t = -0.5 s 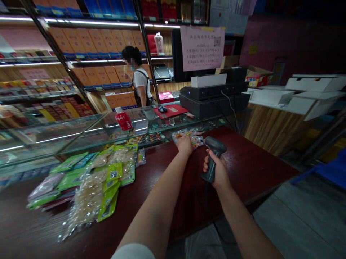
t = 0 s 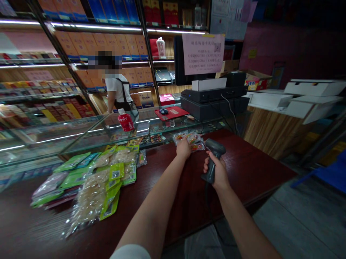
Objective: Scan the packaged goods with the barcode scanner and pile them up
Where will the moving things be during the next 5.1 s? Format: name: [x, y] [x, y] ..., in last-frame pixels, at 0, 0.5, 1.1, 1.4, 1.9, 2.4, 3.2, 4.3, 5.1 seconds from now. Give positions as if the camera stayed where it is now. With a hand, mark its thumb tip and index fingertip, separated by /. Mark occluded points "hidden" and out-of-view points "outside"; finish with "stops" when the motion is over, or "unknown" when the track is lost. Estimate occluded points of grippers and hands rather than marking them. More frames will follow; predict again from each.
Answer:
black handheld barcode scanner: [213, 158] [208, 162] [182, 169] [179, 175] [180, 175] [182, 174] [187, 172] [187, 171] [220, 162]
small clear snack packet: [182, 140] [163, 153] [155, 156] [159, 158] [159, 160] [160, 160] [151, 163] [147, 158] [147, 157]
left hand: [192, 145]/[188, 141] [162, 156]/[163, 156] [156, 159]/[157, 156] [162, 162]/[157, 155] [161, 164]/[156, 154] [161, 164]/[156, 154] [153, 163]/[149, 166] [153, 169]/[155, 162] [179, 162]/[182, 157]
right hand: [209, 152]/[208, 153] [203, 157]/[202, 156] [176, 168]/[174, 165] [173, 176]/[171, 170] [172, 176]/[174, 175] [174, 174]/[175, 173] [179, 168]/[181, 168] [180, 168]/[180, 167] [215, 159]/[213, 158]

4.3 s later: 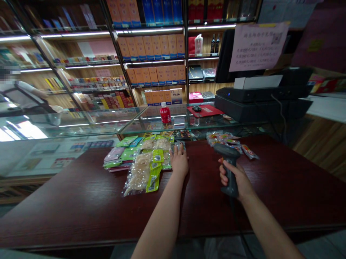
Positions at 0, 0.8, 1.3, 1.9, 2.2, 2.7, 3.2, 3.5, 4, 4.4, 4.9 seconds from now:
black handheld barcode scanner: [230, 166] [273, 166] [275, 165] [267, 168] [235, 163] [229, 171] [231, 171] [231, 170] [231, 170] [231, 171] [234, 170]
small clear snack packet: [234, 149] [234, 149] [238, 145] [209, 150] [200, 150] [197, 151] [198, 151] [198, 151] [199, 152] [201, 154] [196, 151]
left hand: [187, 158]/[188, 152] [214, 157]/[217, 153] [228, 146]/[230, 145] [206, 155]/[205, 149] [202, 155]/[199, 152] [204, 155]/[196, 146] [203, 157]/[199, 147] [204, 158]/[199, 146] [204, 158]/[200, 145] [205, 158]/[200, 146] [198, 156]/[195, 150]
right hand: [223, 161]/[221, 162] [268, 161]/[262, 160] [271, 159]/[266, 159] [262, 161]/[257, 160] [230, 159]/[225, 156] [221, 169]/[219, 168] [222, 169]/[221, 170] [222, 169]/[221, 169] [222, 169]/[222, 169] [224, 169]/[222, 168] [226, 166]/[225, 165]

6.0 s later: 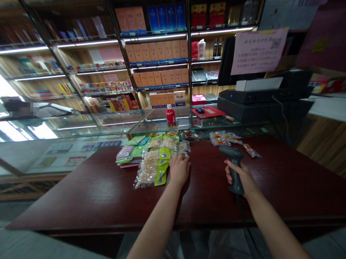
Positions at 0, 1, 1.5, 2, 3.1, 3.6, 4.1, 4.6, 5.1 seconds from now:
black handheld barcode scanner: [235, 166] [260, 158] [263, 158] [263, 159] [233, 152] [230, 161] [231, 161] [231, 162] [234, 161]
small clear snack packet: hidden hidden hidden [215, 135] [200, 146] [201, 147] [201, 146] [201, 147] [200, 144]
left hand: [189, 163]/[189, 159] [216, 149]/[216, 146] [225, 132]/[225, 132] [227, 134]/[226, 134] [204, 152]/[202, 148] [204, 152]/[202, 148] [204, 152]/[202, 148] [204, 152]/[199, 142] [201, 150]/[199, 145]
right hand: [226, 161]/[227, 162] [253, 152]/[251, 153] [256, 152]/[255, 154] [256, 152]/[255, 154] [228, 149]/[225, 149] [222, 160]/[222, 160] [224, 160]/[223, 161] [224, 161]/[223, 161] [228, 157]/[226, 157]

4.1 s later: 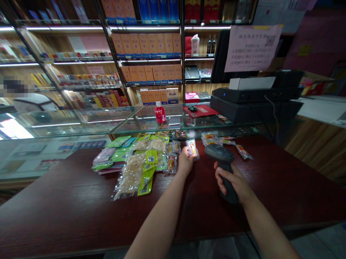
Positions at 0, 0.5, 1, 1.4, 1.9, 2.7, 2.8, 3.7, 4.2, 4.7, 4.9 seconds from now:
black handheld barcode scanner: [224, 168] [224, 169] [227, 168] [227, 168] [227, 168] [240, 163] [240, 163] [240, 160] [231, 166] [221, 179] [223, 179]
small clear snack packet: [192, 149] [193, 150] [191, 147] [170, 146] stops
small clear snack packet: hidden hidden hidden [210, 143] [210, 143] [210, 143] [210, 143] [208, 151] [201, 151] [197, 149] [199, 152]
left hand: [196, 155]/[193, 151] [195, 156]/[190, 145] [192, 153]/[190, 149] [171, 146]/[169, 151] [174, 150]/[170, 147] [201, 151]/[202, 150] [206, 148]/[206, 148] [210, 155]/[207, 147] [201, 156]/[200, 154] [197, 156]/[195, 152] [199, 158]/[197, 149]
right hand: [216, 168]/[216, 167] [216, 168]/[215, 168] [220, 163]/[219, 163] [219, 163]/[218, 163] [219, 164]/[218, 163] [232, 156]/[233, 159] [232, 155]/[234, 158] [233, 153]/[234, 156] [222, 160]/[223, 161] [211, 175]/[212, 173] [213, 175]/[214, 172]

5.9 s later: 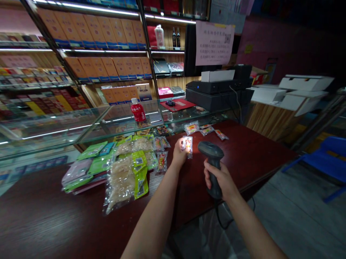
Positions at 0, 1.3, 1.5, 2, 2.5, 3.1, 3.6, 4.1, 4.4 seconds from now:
black handheld barcode scanner: [214, 165] [213, 167] [209, 161] [211, 156] [218, 155] [217, 156] [218, 154] stops
small clear snack packet: [187, 146] [186, 147] [186, 147] [186, 147] [186, 143] [152, 155] [156, 160] stops
left hand: [188, 149]/[187, 140] [187, 149]/[186, 140] [187, 149]/[185, 140] [189, 149]/[185, 141] [186, 145]/[182, 138] [155, 155]/[151, 153] [178, 148]/[178, 143] [186, 134]/[186, 132] [187, 127]/[183, 125]
right hand: [204, 163]/[206, 163] [203, 163]/[205, 164] [199, 156]/[202, 159] [203, 152]/[203, 153] [212, 150]/[210, 153] [211, 152]/[210, 154] [213, 151]/[211, 153] stops

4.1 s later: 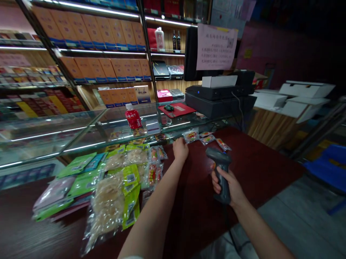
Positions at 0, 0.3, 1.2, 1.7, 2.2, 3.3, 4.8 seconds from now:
black handheld barcode scanner: [221, 171] [220, 171] [218, 174] [224, 195] [217, 203] [221, 175] [221, 171]
small clear snack packet: [191, 135] [191, 134] [183, 165] [180, 165] [180, 164] [168, 159] [150, 153]
small clear snack packet: hidden [192, 143] [192, 143] [192, 143] [192, 143] [192, 143] [197, 136]
left hand: [186, 144]/[185, 141] [187, 135]/[182, 133] [184, 171]/[181, 170] [183, 172]/[181, 169] [184, 172]/[181, 171] [170, 165]/[166, 162] [193, 141]/[194, 138]
right hand: [216, 167]/[213, 168] [215, 166]/[212, 167] [212, 169]/[208, 169] [214, 198]/[209, 186] [202, 207]/[206, 204] [213, 171]/[210, 171] [215, 166]/[212, 167]

